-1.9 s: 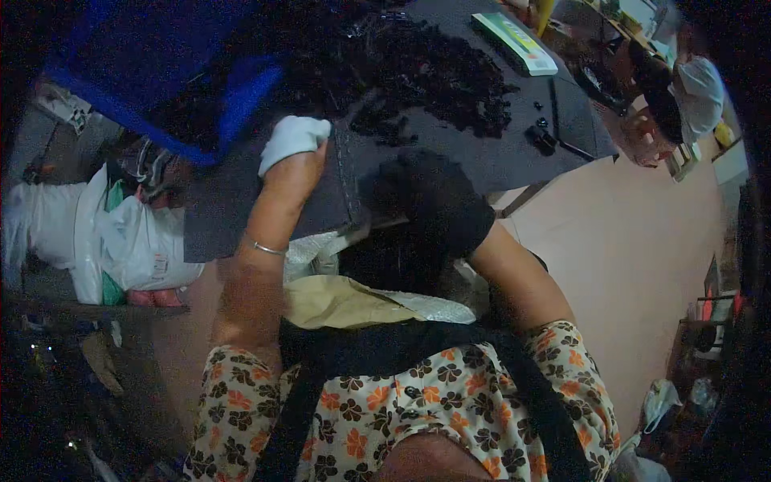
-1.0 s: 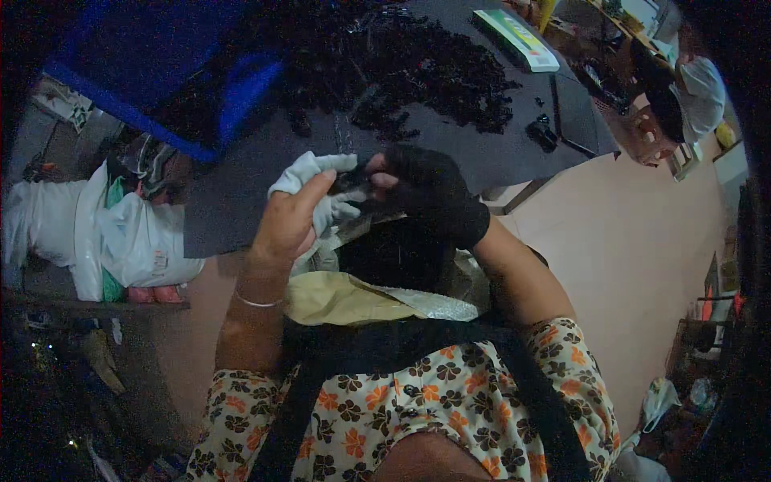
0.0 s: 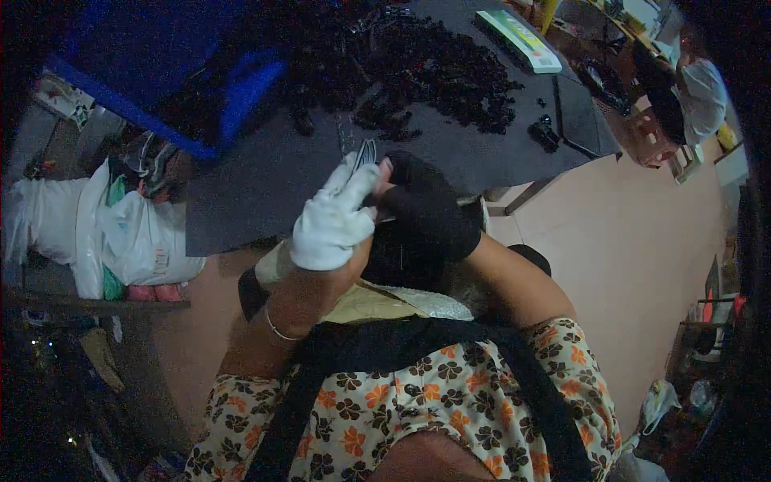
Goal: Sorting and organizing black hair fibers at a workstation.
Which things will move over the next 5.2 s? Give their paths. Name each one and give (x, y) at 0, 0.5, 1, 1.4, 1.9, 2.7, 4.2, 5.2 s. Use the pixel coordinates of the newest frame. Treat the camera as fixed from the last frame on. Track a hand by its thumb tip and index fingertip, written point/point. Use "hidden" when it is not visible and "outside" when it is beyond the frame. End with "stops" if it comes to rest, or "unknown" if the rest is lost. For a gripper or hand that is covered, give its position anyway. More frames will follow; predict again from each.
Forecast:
black plastic clip: (366, 158) (366, 206) hidden hidden hidden hidden hidden hidden
black plastic clip: (302, 123) (302, 123) (315, 129) (324, 133) (334, 138) (352, 182) hidden hidden
black plastic clip: hidden hidden hidden hidden hidden (288, 135) (333, 154) (353, 193)
left hand: (368, 207)/(383, 176) (350, 223)/(350, 198) (347, 105)/(354, 91) (308, 128)/(315, 116) (328, 150)/(325, 138) (361, 190)/(359, 166) (319, 165)/(316, 143) (349, 195)/(344, 174)
right hand: (372, 186)/(378, 181) (374, 215)/(380, 185) (410, 146)/(406, 127) (413, 145)/(407, 131) (392, 167)/(387, 150) (389, 199)/(380, 183) (380, 164)/(376, 154) (368, 194)/(370, 162)

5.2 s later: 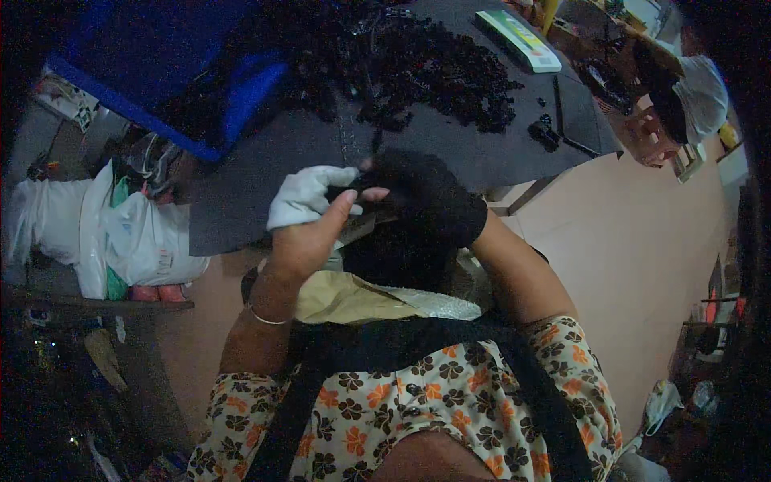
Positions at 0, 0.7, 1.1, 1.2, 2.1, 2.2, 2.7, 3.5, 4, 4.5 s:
black plastic clip: hidden hidden (334, 148) (340, 157) (357, 166) (358, 176) (337, 182) hidden hidden hidden
black plastic clip: hidden hidden hidden hidden hidden hidden hidden hidden (334, 137) (357, 159)
left hand: (349, 195)/(344, 175) (345, 113)/(331, 97) (328, 157)/(329, 134) (332, 166)/(332, 142) (350, 183)/(350, 161) (360, 191)/(359, 168) (347, 187)/(341, 173) (288, 112)/(295, 87) (326, 150)/(324, 136) (345, 177)/(347, 157)
right hand: (368, 194)/(370, 162) (376, 171)/(382, 155) (377, 168)/(377, 154) (369, 167)/(368, 157) (382, 182)/(373, 158) (378, 196)/(363, 172) (364, 213)/(349, 173) (397, 146)/(397, 125) (408, 149)/(409, 133) (385, 164)/(379, 146)

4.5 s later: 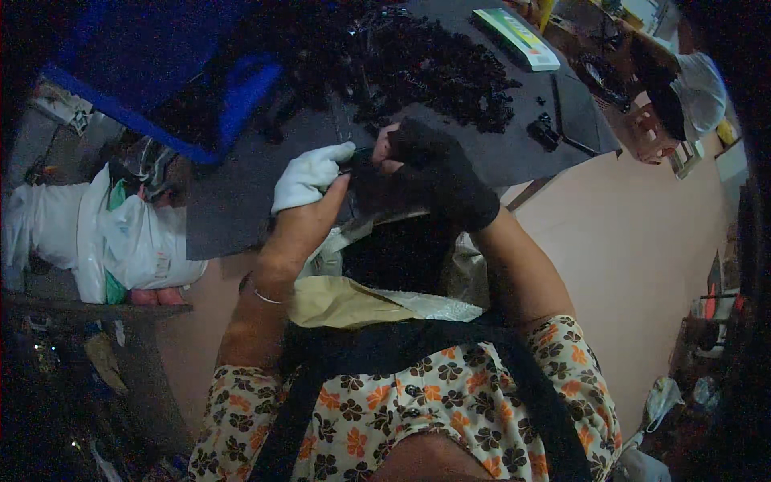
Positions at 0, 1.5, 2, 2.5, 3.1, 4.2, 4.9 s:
black plastic clip: hidden hidden (303, 123) (303, 123) (303, 123) hidden (330, 179)
left hand: (346, 177)/(348, 157) (296, 151)/(291, 126) (278, 144)/(273, 138) (318, 174)/(334, 153) (339, 188)/(335, 166) (302, 136)/(298, 124) (313, 170)/(331, 155)
right hand: (386, 164)/(380, 146) (383, 156)/(391, 140) (377, 155)/(383, 141) (368, 178)/(359, 154) (373, 199)/(364, 184) (384, 145)/(384, 128) (371, 186)/(367, 168)

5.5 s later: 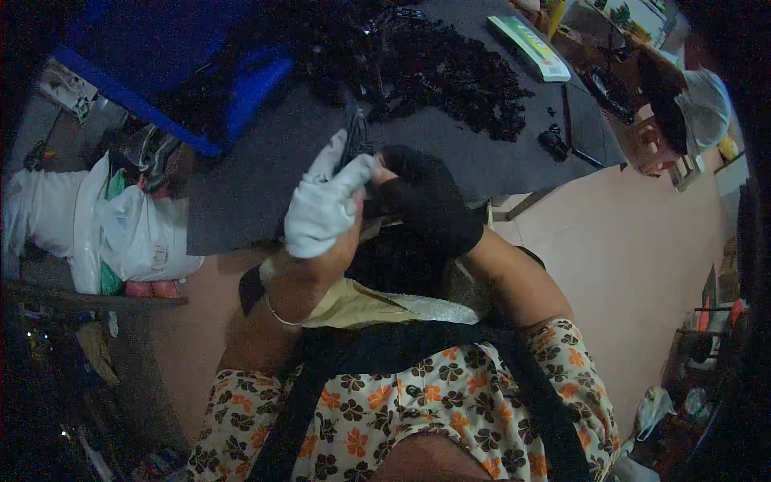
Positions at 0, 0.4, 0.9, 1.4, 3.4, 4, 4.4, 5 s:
black plastic clip: (357, 135) (366, 156) (370, 177) hidden hidden hidden hidden hidden
left hand: (347, 184)/(366, 161) (351, 188)/(355, 157) (348, 196)/(354, 175) (335, 94)/(339, 63) (314, 103)/(305, 86) (317, 96)/(322, 89) (350, 97)/(352, 92) (362, 163)/(370, 133)
right hand: (372, 170)/(370, 174) (363, 176)/(365, 178) (369, 194)/(371, 163) (393, 156)/(403, 138) (421, 131)/(425, 111) (434, 129)/(428, 115) (417, 125)/(421, 123) (399, 167)/(396, 154)

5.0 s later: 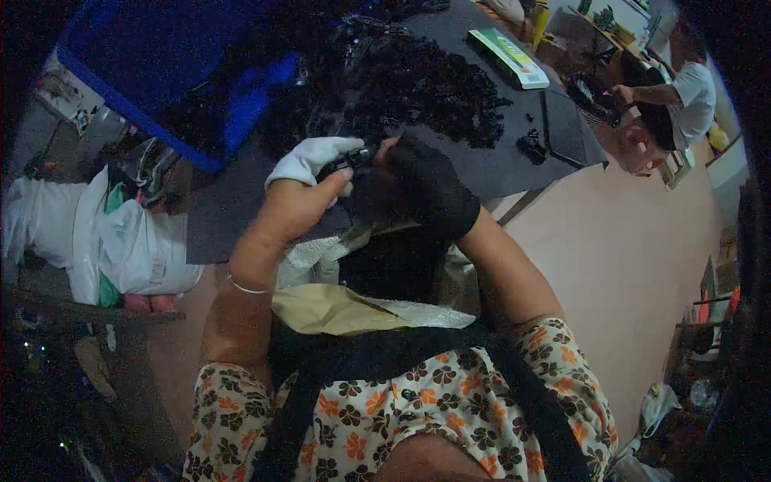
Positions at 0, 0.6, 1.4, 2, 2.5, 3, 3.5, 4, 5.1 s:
black plastic clip: (349, 160) (359, 178) (346, 192) (350, 188) (358, 189) (363, 201) (354, 189) hidden hidden
left hand: (354, 175)/(361, 147) (353, 181)/(358, 170) (360, 198)/(358, 176) (357, 194)/(357, 173) (346, 191)/(352, 178) (348, 205)/(359, 195) (343, 195)/(353, 168) (342, 214)/(346, 185) (356, 190)/(356, 162)
right hand: (389, 178)/(386, 167) (381, 200)/(370, 180) (381, 204)/(374, 190) (389, 199)/(380, 187) (372, 200)/(373, 174) (374, 215)/(376, 193) (373, 219)/(369, 192) (378, 236)/(360, 205) (387, 194)/(381, 171)

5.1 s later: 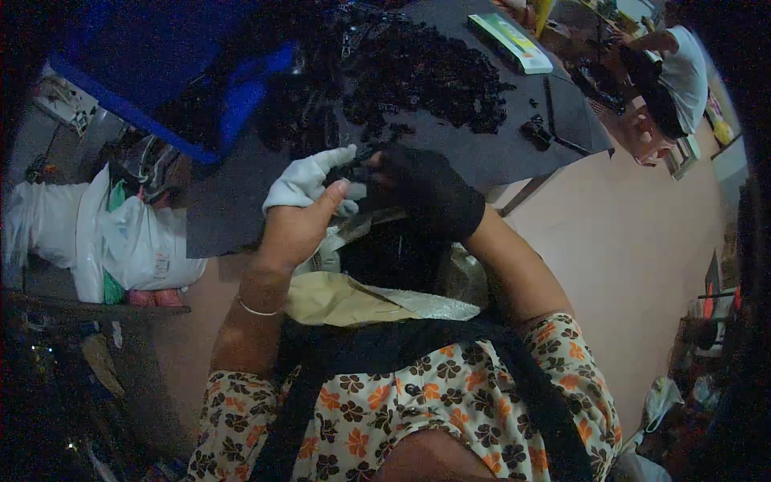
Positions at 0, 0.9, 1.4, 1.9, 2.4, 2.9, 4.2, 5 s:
black plastic clip: (348, 172) (364, 199) hidden hidden hidden hidden hidden hidden
black plastic clip: hidden hidden hidden (345, 160) (345, 173) (362, 152) hidden hidden
left hand: (350, 184)/(349, 156) (353, 192)/(349, 154) (323, 143)/(334, 127) (341, 170)/(345, 145) (348, 183)/(348, 154) (363, 195)/(367, 177) (318, 130)/(321, 119) (351, 178)/(357, 162)
right hand: (383, 187)/(376, 163) (380, 206)/(386, 188) (402, 146)/(396, 127) (380, 163)/(376, 149) (386, 190)/(378, 175) (371, 164)/(376, 171) (407, 152)/(399, 131) (387, 194)/(376, 177)

